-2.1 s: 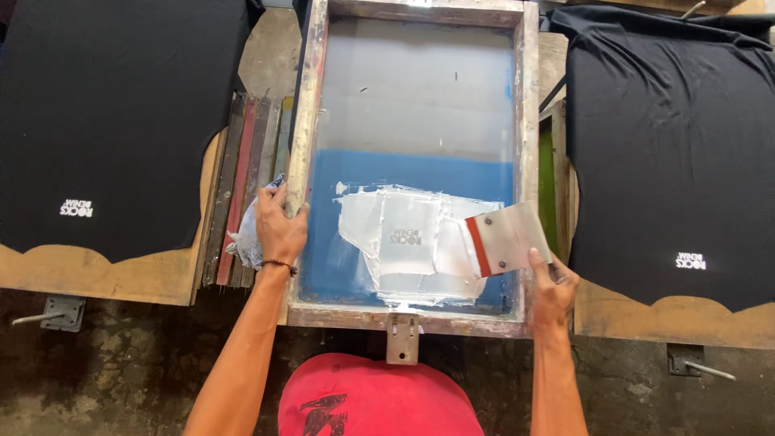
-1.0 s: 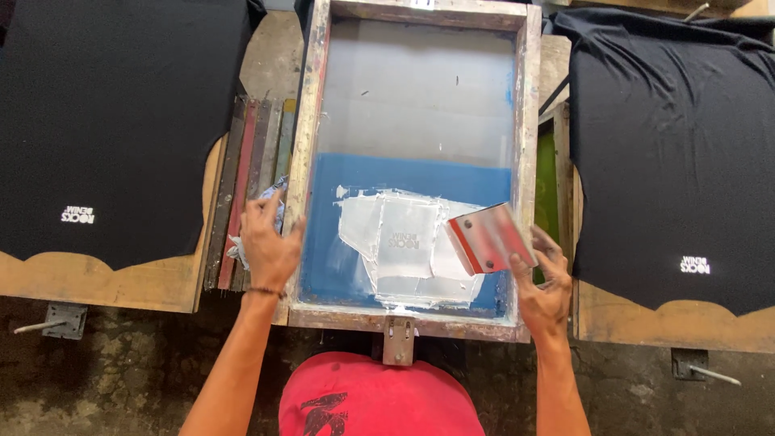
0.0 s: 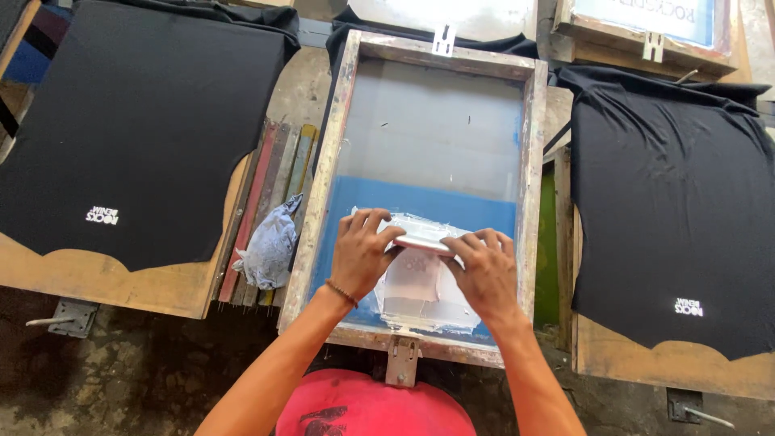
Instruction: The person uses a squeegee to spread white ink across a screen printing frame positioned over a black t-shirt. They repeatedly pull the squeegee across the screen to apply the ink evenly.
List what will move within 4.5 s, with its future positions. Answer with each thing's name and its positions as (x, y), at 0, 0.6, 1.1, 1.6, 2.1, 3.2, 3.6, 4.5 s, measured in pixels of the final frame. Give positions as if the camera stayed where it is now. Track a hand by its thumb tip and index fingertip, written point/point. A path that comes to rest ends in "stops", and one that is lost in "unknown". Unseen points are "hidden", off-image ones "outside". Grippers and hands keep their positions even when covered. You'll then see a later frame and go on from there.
metal squeegee with red blade: (423, 241) (419, 278) (421, 240) (415, 277) (417, 281) (413, 305) (470, 293) (506, 278)
left hand: (402, 247)/(399, 236) (399, 282)/(401, 266) (400, 246)/(399, 236) (397, 279)/(391, 272) (393, 288)/(396, 273) (378, 312)/(391, 295) (342, 265)/(326, 243) (321, 230)/(311, 211)
right hand: (445, 259)/(444, 243) (438, 297)/(442, 281) (441, 256)/(442, 242) (439, 287)/(440, 279) (441, 300)/(437, 284) (433, 321)/(433, 301) (494, 312)/(495, 298) (527, 293)/(524, 285)

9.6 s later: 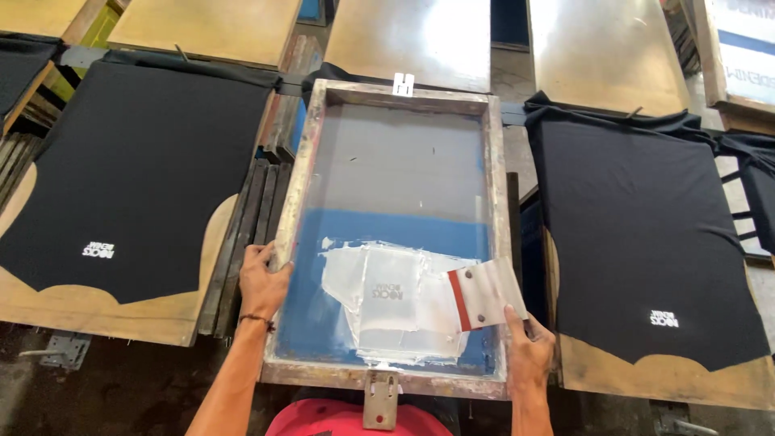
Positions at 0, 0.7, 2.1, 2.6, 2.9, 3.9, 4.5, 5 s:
metal squeegee with red blade: (486, 294) (488, 292) (442, 291) (428, 293) (395, 292) (387, 306) (399, 285) (397, 269)
left hand: (290, 261)/(276, 243) (299, 259)/(288, 241) (320, 290)/(318, 268) (354, 296)/(356, 272) (366, 309)/(370, 290) (368, 313)/(369, 297) (380, 295)/(378, 280) (379, 276)/(375, 267)
right hand: (508, 306)/(505, 300) (512, 304)/(508, 304) (457, 309)/(459, 298) (445, 307)/(447, 300) (418, 313)/(414, 299) (413, 317)/(410, 305) (421, 303)/(419, 290) (419, 284)/(419, 273)

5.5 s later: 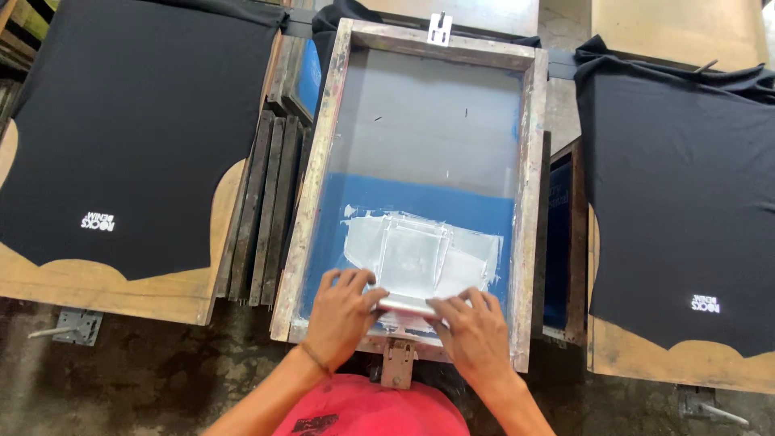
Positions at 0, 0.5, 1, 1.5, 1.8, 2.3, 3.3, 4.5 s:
metal squeegee with red blade: (407, 306) (416, 254) (416, 309) (501, 284) (501, 277) (507, 275) stops
left hand: (382, 312)/(381, 300) (393, 264)/(392, 251) (388, 314)/(390, 293) (315, 249)/(291, 224) (315, 242)/(298, 223) (310, 240)/(299, 221) (302, 234)/(298, 221) (304, 238)/(293, 218)
right hand: (434, 323)/(430, 309) (438, 274)/(439, 263) (437, 328)/(439, 308) (523, 301)/(522, 290) (523, 296)/(525, 281) (530, 295)/(527, 284) stops

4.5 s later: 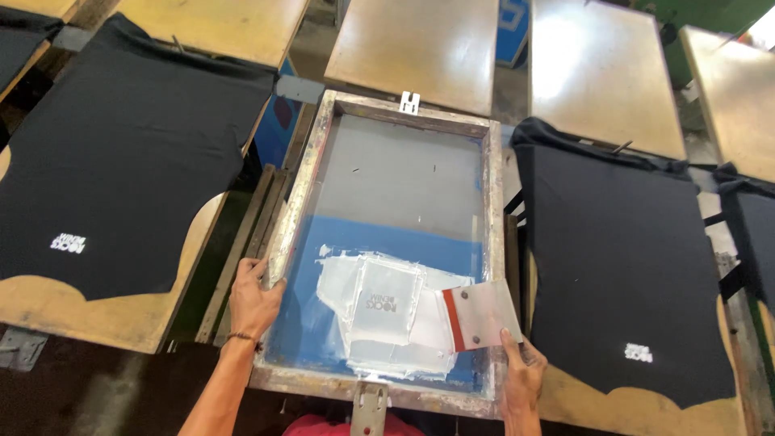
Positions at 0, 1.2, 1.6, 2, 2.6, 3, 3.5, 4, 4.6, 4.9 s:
metal squeegee with red blade: (481, 316) (466, 319) (465, 325) (477, 326) (453, 331) (411, 306) (438, 319) (450, 340) (591, 388) (630, 389)
left hand: (282, 279)/(274, 260) (305, 287)/(292, 266) (364, 327)/(364, 301) (422, 327)/(420, 299) (424, 334)/(426, 303) (377, 312)/(381, 280) (366, 299)/(372, 274) (395, 331)/(405, 315) (584, 393)/(582, 387) (609, 393)/(608, 392)
right hand: (504, 330)/(497, 329) (483, 336)/(483, 329) (486, 338)/(482, 336) (496, 338)/(491, 324) (469, 344)/(462, 329) (424, 321)/(424, 305) (465, 338)/(462, 330) (466, 368)/(456, 373) (625, 405)/(617, 410) (672, 404)/(655, 407)

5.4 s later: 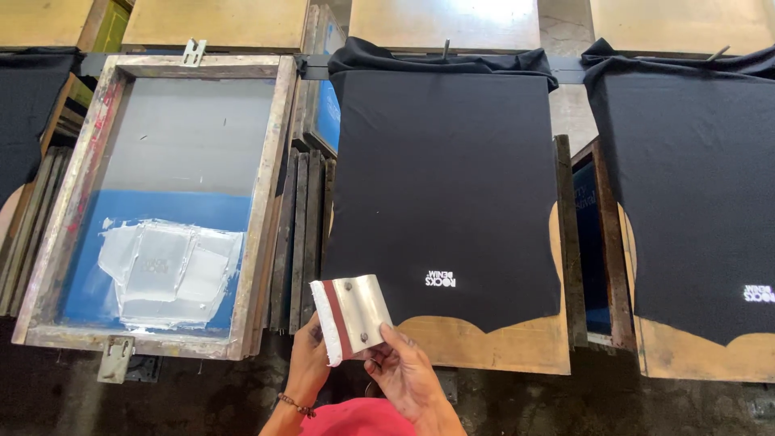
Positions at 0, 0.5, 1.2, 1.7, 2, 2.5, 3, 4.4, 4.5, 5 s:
metal squeegee with red blade: (352, 316) (341, 307) (188, 262) (113, 255) (116, 256) (119, 236) (116, 286) (126, 250) (122, 272) (109, 240)
left hand: (344, 321)/(346, 306) (323, 318)/(334, 309) (127, 302)/(143, 288) (51, 290)/(64, 272) (93, 283)/(81, 263) (108, 246)/(98, 236) (91, 291)/(88, 280) (106, 263)/(102, 254) (96, 286)/(95, 274) (95, 248)/(90, 236)
right hand: (382, 328)/(374, 331) (368, 318)/(363, 323) (195, 285)/(206, 276) (133, 276)/(118, 258) (137, 279)/(133, 264) (135, 254)/(130, 241) (134, 310)/(139, 295) (146, 268)/(149, 258) (143, 288)/(147, 279) (122, 252)/(129, 235)

